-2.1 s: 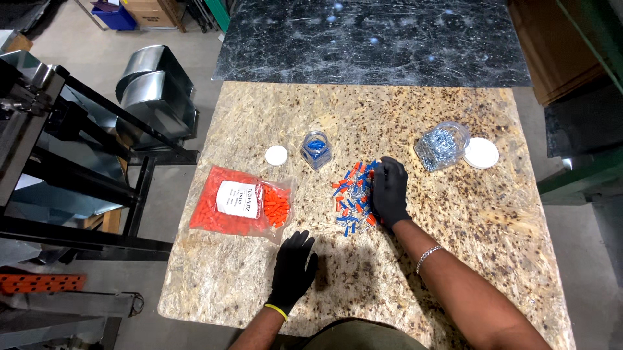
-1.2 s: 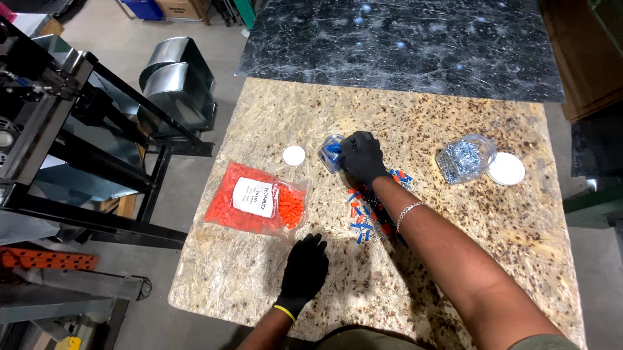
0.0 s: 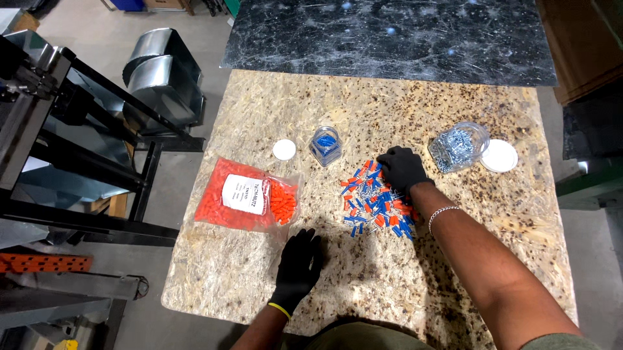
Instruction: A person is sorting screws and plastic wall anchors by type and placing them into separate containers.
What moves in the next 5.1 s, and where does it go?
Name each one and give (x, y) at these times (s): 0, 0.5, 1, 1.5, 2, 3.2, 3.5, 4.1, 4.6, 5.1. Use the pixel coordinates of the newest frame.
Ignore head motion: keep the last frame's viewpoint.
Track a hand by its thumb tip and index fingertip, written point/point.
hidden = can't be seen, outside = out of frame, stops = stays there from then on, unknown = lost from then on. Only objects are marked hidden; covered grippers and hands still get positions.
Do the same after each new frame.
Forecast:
blue plastic wall anchor: hidden (382, 163) (397, 161) (350, 146) hidden hidden hidden hidden hidden hidden
blue plastic wall anchor: hidden hidden hidden hidden hidden hidden (387, 177) (382, 175) (331, 134) hidden
right hand: (381, 164)/(378, 157) (383, 165)/(388, 166) (398, 161)/(388, 162) (348, 147)/(355, 151) (364, 134)/(361, 130) (387, 195)/(385, 190) (392, 180)/(390, 173) (388, 167)/(384, 170) (335, 131)/(336, 136) (379, 209)/(388, 185)

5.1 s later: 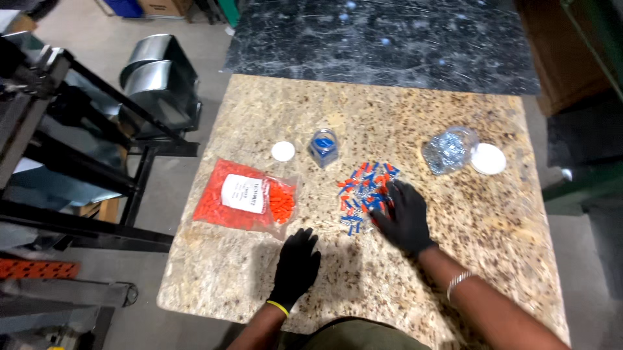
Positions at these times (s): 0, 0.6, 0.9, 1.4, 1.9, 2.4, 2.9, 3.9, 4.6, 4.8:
pile of mixed anchors and screws: (363, 194) (363, 194) (366, 194) (377, 188) (378, 188) (368, 189) stops
blue plastic wall anchor: hidden hidden hidden hidden hidden hidden hidden (394, 158) (325, 133) hidden
right hand: (374, 207)/(383, 185) (379, 216)/(394, 189) (377, 196)/(389, 173) (350, 212)/(347, 192) (340, 241)/(339, 209) (386, 188)/(390, 180) (371, 182)/(372, 178) (396, 158)/(392, 156) (331, 141)/(329, 132) (349, 149)/(349, 133)

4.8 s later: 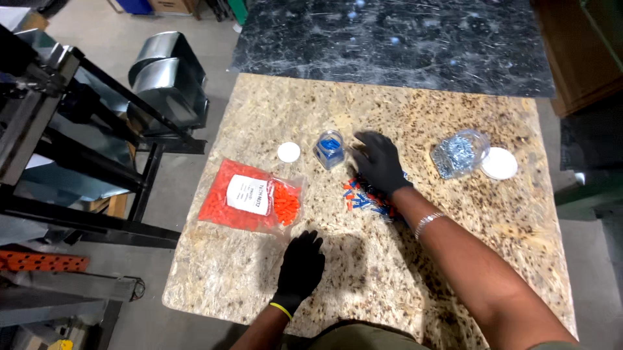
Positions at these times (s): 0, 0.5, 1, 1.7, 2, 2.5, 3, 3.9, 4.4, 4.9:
blue plastic wall anchor: hidden hidden hidden hidden hidden hidden (404, 155) (334, 136) hidden hidden
right hand: (356, 152)/(357, 135) (415, 181)/(411, 177) (396, 181)/(393, 177) (381, 167)/(378, 165) (385, 172)/(384, 164) (390, 175)/(391, 169) (403, 158)/(396, 156) (340, 138)/(337, 132) (411, 162)/(407, 160) (403, 194)/(400, 193)

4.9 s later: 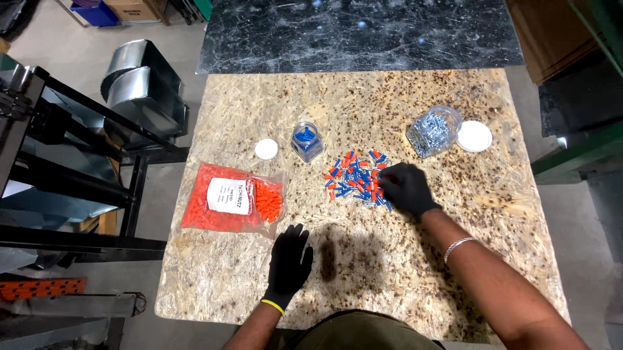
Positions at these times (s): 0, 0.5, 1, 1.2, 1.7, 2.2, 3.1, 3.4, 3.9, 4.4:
blue plastic wall anchor: hidden hidden (363, 163) (365, 161) (331, 142) hidden hidden hidden hidden hidden
small silver screw: hidden hidden hidden hidden hidden hidden hidden hidden (373, 163) (383, 154)
right hand: (381, 178)/(379, 177) (360, 179)/(358, 171) (370, 167)/(365, 161) (373, 161)/(369, 153) (332, 142)/(329, 139) (341, 122)/(338, 118) (380, 178)/(379, 173) (370, 177)/(371, 174) (378, 164)/(375, 164) (388, 155)/(383, 154)

